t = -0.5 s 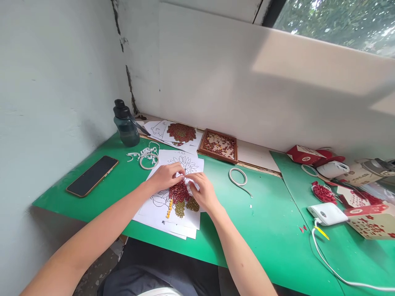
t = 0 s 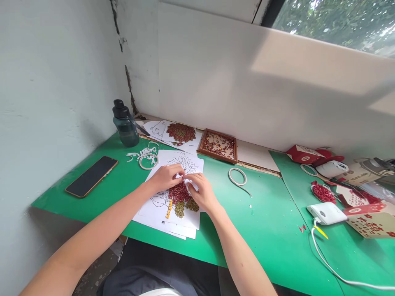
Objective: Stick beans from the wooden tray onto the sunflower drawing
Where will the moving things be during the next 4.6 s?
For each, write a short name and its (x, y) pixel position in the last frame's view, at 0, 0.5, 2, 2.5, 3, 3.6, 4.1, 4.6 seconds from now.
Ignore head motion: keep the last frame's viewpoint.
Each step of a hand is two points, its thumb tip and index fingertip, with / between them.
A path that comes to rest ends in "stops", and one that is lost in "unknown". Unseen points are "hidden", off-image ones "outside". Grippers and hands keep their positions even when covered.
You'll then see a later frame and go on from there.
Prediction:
left hand: (181, 177)/(183, 178) (183, 177)/(183, 177) (181, 177)/(182, 179) (180, 177)/(182, 179) (180, 177)/(182, 179) (180, 177)/(182, 179) (180, 179)/(185, 182) (180, 185)/(187, 190)
right hand: (190, 184)/(181, 179) (190, 183)/(181, 179) (195, 185)/(185, 187) (199, 187)/(186, 189) (199, 187)/(186, 189) (200, 187)/(186, 189) (200, 184)/(189, 184) (201, 181)/(191, 181)

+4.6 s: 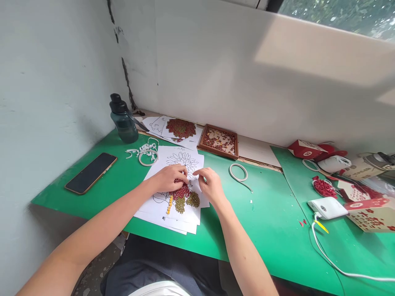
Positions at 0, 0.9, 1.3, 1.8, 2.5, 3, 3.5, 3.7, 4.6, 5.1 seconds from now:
left hand: (181, 181)/(187, 186) (184, 180)/(188, 182) (185, 183)/(188, 179) stops
right hand: (202, 177)/(192, 177) (199, 176)/(192, 167) (232, 152)/(239, 142) (234, 149)/(235, 137) (233, 146)/(230, 149) (194, 181)/(192, 183) (191, 182)/(189, 184) (191, 183)/(188, 184) (190, 186)/(186, 186) (190, 187)/(185, 183)

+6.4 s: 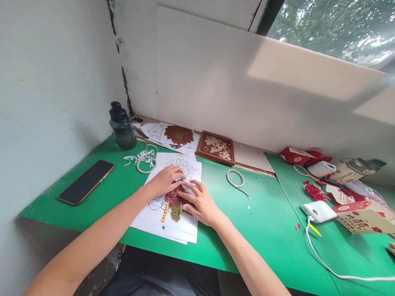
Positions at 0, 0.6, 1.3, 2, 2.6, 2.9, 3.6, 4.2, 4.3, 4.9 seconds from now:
left hand: (181, 181)/(185, 181) (181, 183)/(183, 186) (182, 184)/(182, 185) (181, 182)/(182, 184) (180, 182)/(182, 185) (180, 182)/(182, 184) (180, 182)/(182, 183) (159, 161)/(154, 152) (158, 160)/(153, 152) (155, 160)/(155, 152)
right hand: (182, 205)/(178, 192) (218, 180)/(221, 167) (217, 156)/(220, 152) (215, 155)/(223, 149) (219, 154)/(235, 148) (218, 154)/(225, 150) (215, 153)/(218, 150) stops

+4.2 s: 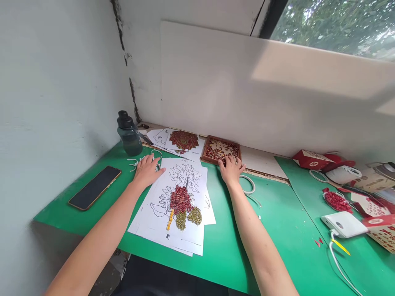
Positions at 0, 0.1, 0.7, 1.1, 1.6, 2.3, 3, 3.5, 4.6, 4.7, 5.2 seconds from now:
left hand: (164, 167)/(159, 158) (162, 166)/(158, 158) (159, 165)/(160, 158) (164, 167)/(164, 159) (165, 168)/(166, 160) (171, 171)/(174, 163) (177, 176)/(181, 163) (178, 178)/(183, 168) (181, 185)/(186, 175) (181, 185)/(186, 175) (186, 195)/(190, 177)
right hand: (221, 159)/(225, 157) (221, 159)/(225, 157) (221, 159)/(225, 158) (224, 159)/(230, 154) (224, 159)/(224, 156) (204, 191)/(201, 178) (194, 206)/(187, 204) (197, 204)/(189, 195) (206, 195)/(205, 180) (206, 195)/(205, 180) (210, 192)/(211, 176)

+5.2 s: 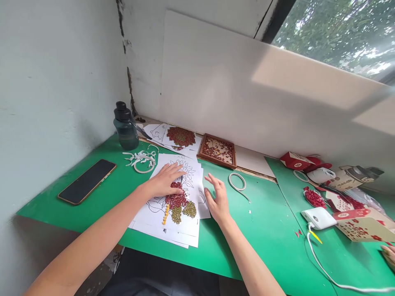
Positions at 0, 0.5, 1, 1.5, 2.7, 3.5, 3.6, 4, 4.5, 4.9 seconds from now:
left hand: (183, 190)/(188, 173) (183, 200)/(189, 176) (185, 196)/(188, 177) (184, 197)/(188, 176) (183, 184)/(185, 175) (183, 184)/(186, 175) (183, 184)/(185, 175) (184, 184)/(188, 174) (179, 170)/(184, 164) (179, 177)/(184, 173)
right hand: (207, 188)/(209, 173) (209, 187)/(210, 174) (209, 188)/(209, 175) (209, 189)/(209, 175) (233, 156)/(239, 138) (230, 150)/(236, 134) (228, 150)/(236, 135) (208, 183)/(231, 172) (201, 192)/(224, 178) (199, 190)/(218, 172)

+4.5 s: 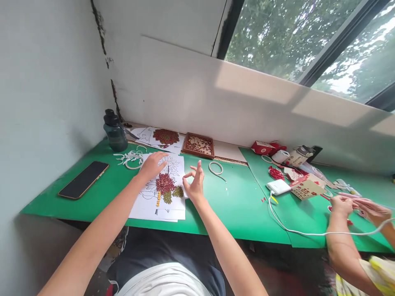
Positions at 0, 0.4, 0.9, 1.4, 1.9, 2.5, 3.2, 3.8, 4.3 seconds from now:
sunflower drawing sheet with beans: (166, 183) (164, 186) (181, 181) (180, 180) (181, 176) (186, 174) (179, 167) stops
left hand: (166, 163)/(169, 158) (166, 169)/(171, 166) (174, 161)/(177, 156) (168, 164)/(168, 151) (172, 159)/(171, 156) (179, 171)/(178, 168) (173, 163)/(170, 161) stops
right hand: (185, 178)/(200, 162) (183, 177)/(196, 160) (201, 170)/(205, 165) (198, 163)/(202, 156) (196, 163)/(198, 160) (205, 159)/(209, 158) (193, 165)/(202, 151) (188, 173)/(193, 152) (188, 171)/(190, 154)

